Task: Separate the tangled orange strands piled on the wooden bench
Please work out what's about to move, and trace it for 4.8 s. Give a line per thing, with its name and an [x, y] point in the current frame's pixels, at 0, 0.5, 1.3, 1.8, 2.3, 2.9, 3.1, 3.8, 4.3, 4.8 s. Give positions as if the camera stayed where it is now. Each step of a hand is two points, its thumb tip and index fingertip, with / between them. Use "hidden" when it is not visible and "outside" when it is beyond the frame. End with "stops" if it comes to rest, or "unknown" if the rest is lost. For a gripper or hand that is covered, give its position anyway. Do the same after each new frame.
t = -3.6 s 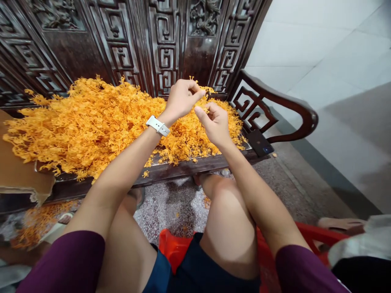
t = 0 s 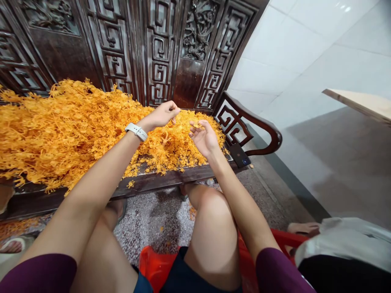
orange branching plastic sprig: [178, 119] [180, 117] [197, 139] [185, 139] [188, 136] [187, 140] [187, 142] [185, 157] [180, 157] [179, 162]
left hand: [180, 108]/[177, 112] [186, 116]/[179, 110] [200, 133]/[188, 140] [190, 119]/[191, 129] [192, 127]/[188, 127] [190, 125]/[185, 127] [187, 126]/[183, 129] [187, 125]/[183, 133] [185, 124]/[180, 134] [184, 123]/[176, 133]
right hand: [199, 121]/[202, 123] [205, 119]/[200, 124] [218, 114]/[205, 125] [196, 118]/[196, 125] [191, 127]/[189, 128] [190, 118]/[191, 122] [189, 117]/[190, 125] [190, 117]/[193, 126] [186, 118]/[189, 128] [194, 114]/[196, 124]

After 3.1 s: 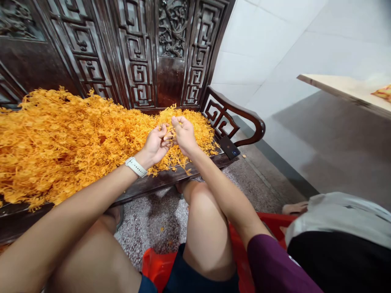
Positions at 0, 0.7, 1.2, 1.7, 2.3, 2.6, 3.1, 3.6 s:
orange branching plastic sprig: [172, 140] [171, 155] [166, 156] [164, 161] [157, 158] [162, 154] [157, 158] [146, 154]
left hand: [169, 124]/[166, 127] [169, 123]/[165, 131] [167, 122]/[162, 133] [164, 122]/[157, 132] [157, 127]/[165, 130] [163, 127]/[166, 124] [160, 124]/[161, 132] [146, 113]/[154, 127]
right hand: [170, 114]/[173, 123] [171, 115]/[175, 123] [167, 117]/[172, 126] [172, 111]/[176, 121] [205, 113]/[199, 116] [174, 119]/[172, 128] [156, 134]/[161, 141] [192, 105]/[181, 115]

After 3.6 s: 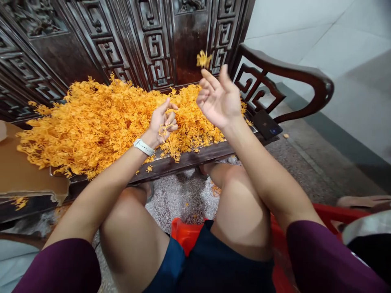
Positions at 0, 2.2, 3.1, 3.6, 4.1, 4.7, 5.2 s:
orange branching plastic sprig: [167, 137] [180, 132] [171, 139] [187, 165] [185, 171] [189, 130] [263, 84]
left hand: [164, 92]/[174, 107] [182, 106]/[185, 118] [159, 85]/[167, 104] [200, 149]/[179, 153] [194, 157]/[174, 174] [174, 100]/[183, 106] [163, 108]/[171, 116]
right hand: [217, 70]/[203, 87] [220, 80]/[209, 92] [192, 54]/[201, 95] [183, 118]/[194, 125] [187, 87]/[208, 114] [190, 102]/[186, 119] [275, 73]/[256, 104]

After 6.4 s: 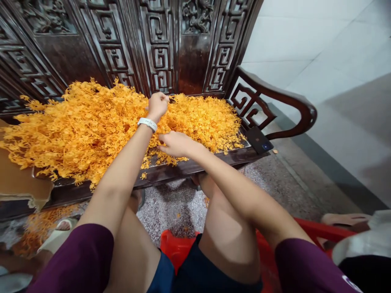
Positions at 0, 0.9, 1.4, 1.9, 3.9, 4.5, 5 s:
orange branching plastic sprig: [166, 110] [190, 86] [222, 87] [186, 69] [177, 61] [199, 116] [189, 137]
left hand: [167, 99]/[168, 102] [185, 67]/[182, 73] [202, 57]/[198, 66] [170, 26]/[169, 42] [183, 77]/[176, 63] [207, 115]/[197, 118] [197, 124]/[191, 134]
right hand: [158, 148]/[162, 147] [178, 114]/[178, 86] unknown

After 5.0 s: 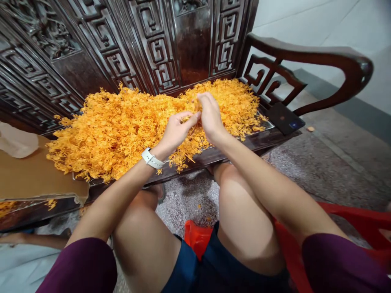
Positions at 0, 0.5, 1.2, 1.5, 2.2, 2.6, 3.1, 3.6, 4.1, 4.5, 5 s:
orange branching plastic sprig: [194, 129] [191, 138] [192, 139] [193, 140] [183, 147] [182, 148] [188, 146] [189, 148] stops
left hand: [201, 114]/[196, 126] [199, 120]/[198, 124] [201, 120]/[200, 120] [198, 129]/[195, 122] [199, 128]/[187, 128] [194, 127]/[191, 123] [203, 119]/[202, 121] [197, 133]/[191, 130] [194, 116]/[200, 109] [195, 119]/[195, 116] [198, 118]/[191, 118]
right hand: [198, 84]/[197, 103] [195, 85]/[196, 103] [196, 82]/[204, 108] [190, 83]/[200, 109] [188, 87]/[203, 110] [232, 63]/[222, 84] [200, 100]/[202, 109] [230, 97]/[229, 115] [229, 98]/[224, 98] [223, 93]/[221, 96] [193, 121]/[200, 126]

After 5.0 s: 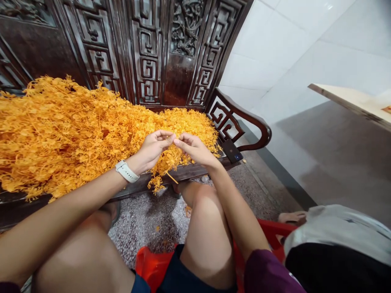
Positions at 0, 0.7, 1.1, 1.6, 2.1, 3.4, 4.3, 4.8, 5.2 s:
orange branching plastic sprig: [166, 163] [172, 159] [186, 166] [190, 159] [192, 157] [163, 149] [144, 146] [153, 148] [155, 148]
left hand: [179, 137]/[172, 134] [180, 136]/[172, 139] [179, 138]/[169, 136] [181, 146]/[181, 141] [194, 94]/[195, 100] [167, 136]/[166, 129] [148, 127]/[144, 132] [155, 128]/[152, 130] [157, 134]/[152, 128]
right hand: [174, 139]/[179, 144] [187, 137]/[185, 144] [208, 134]/[209, 142] [211, 120]/[212, 128] [202, 118]/[197, 129] [176, 120]/[175, 126] [160, 133]/[157, 141] [164, 140]/[174, 147] [190, 118]/[185, 127]

